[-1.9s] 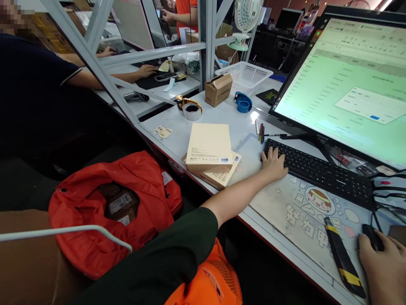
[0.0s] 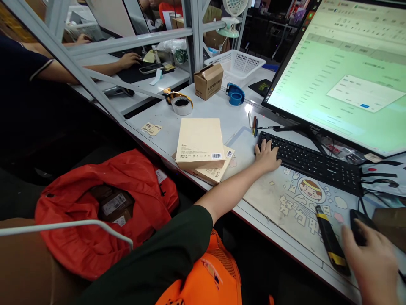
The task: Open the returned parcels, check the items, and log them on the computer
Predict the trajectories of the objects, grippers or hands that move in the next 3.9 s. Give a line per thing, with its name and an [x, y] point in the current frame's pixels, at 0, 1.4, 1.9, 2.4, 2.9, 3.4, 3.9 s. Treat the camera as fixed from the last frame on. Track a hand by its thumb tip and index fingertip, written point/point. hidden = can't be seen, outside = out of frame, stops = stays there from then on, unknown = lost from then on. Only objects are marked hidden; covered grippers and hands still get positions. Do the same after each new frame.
black keyboard: [309, 163] [309, 162] [309, 161] [298, 157] [291, 158] [297, 162] [297, 162]
left hand: [281, 160]/[277, 148] [278, 157]/[276, 147] [277, 154]/[271, 142] [270, 144]/[264, 134] [270, 146]/[264, 135] [273, 149]/[268, 139] [273, 149]/[268, 139]
right hand: [345, 226]/[356, 218] [340, 186]/[357, 188] [347, 183]/[359, 188] unknown

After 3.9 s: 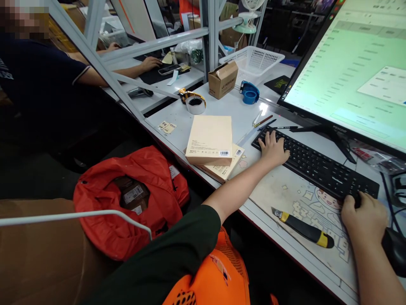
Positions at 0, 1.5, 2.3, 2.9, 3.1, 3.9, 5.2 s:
right hand: [349, 195]/[359, 191] [346, 192]/[355, 185] [347, 191]/[358, 186] [351, 193]/[361, 189] [348, 194]/[356, 187] [357, 196]/[366, 190] [348, 193]/[355, 183]

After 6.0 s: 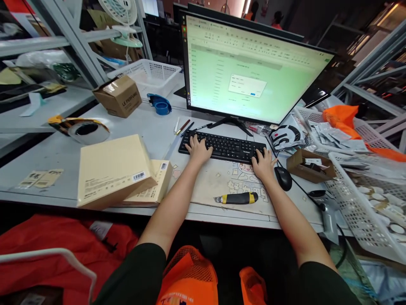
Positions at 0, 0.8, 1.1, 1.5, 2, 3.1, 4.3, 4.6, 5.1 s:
left hand: [211, 147]/[205, 140] [211, 148]/[205, 142] [209, 147]/[202, 141] [209, 148]/[203, 141] [209, 147]/[202, 141] [209, 147]/[202, 141] [209, 147]/[202, 141] [205, 151]/[201, 143] [206, 154]/[202, 147]
right hand: [254, 158]/[256, 151] [277, 174]/[279, 166] [277, 175]/[279, 168] [277, 175]/[278, 168] [278, 175]/[280, 167] [277, 176]/[278, 168] stops

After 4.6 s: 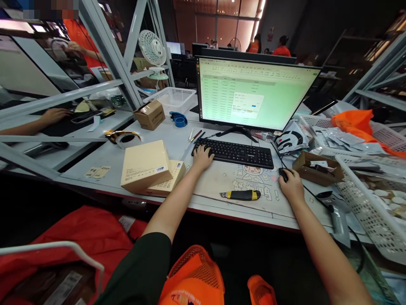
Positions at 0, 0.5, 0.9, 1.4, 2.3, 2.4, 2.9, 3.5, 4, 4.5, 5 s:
right hand: [281, 177]/[282, 170] [280, 177]/[281, 171] [281, 177]/[282, 171] [282, 177]/[282, 170] [280, 177]/[280, 170] [280, 177]/[281, 170] [281, 177]/[282, 170] [282, 177]/[282, 171] [282, 177]/[282, 171] [261, 168]/[261, 161] [247, 166]/[247, 161]

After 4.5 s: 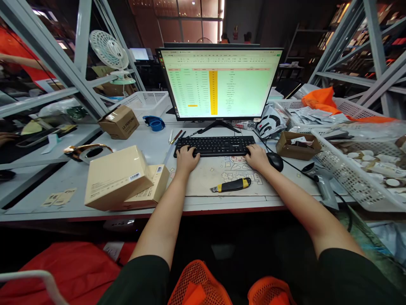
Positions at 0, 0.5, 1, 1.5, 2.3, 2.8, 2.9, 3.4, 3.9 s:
flat cream product box: [118, 176] [118, 176] [118, 176] [118, 176] [90, 187] [103, 180] [127, 172] [290, 193] outside
flat cream product box: [148, 191] [148, 191] [148, 191] [148, 191] [145, 189] [157, 195] [180, 187] hidden hidden
left hand: [198, 154]/[195, 148] [198, 154]/[196, 149] [198, 154]/[195, 149] [190, 153]/[193, 147] [99, 208]/[89, 208] [110, 207]/[112, 195] [125, 207]/[130, 188] [286, 234]/[282, 202] outside
right hand: [247, 155]/[246, 148] [234, 156]/[233, 152] [232, 156]/[232, 152] [233, 157]/[233, 152] [157, 169]/[159, 167] [167, 187]/[175, 176] [192, 192]/[199, 173] unknown

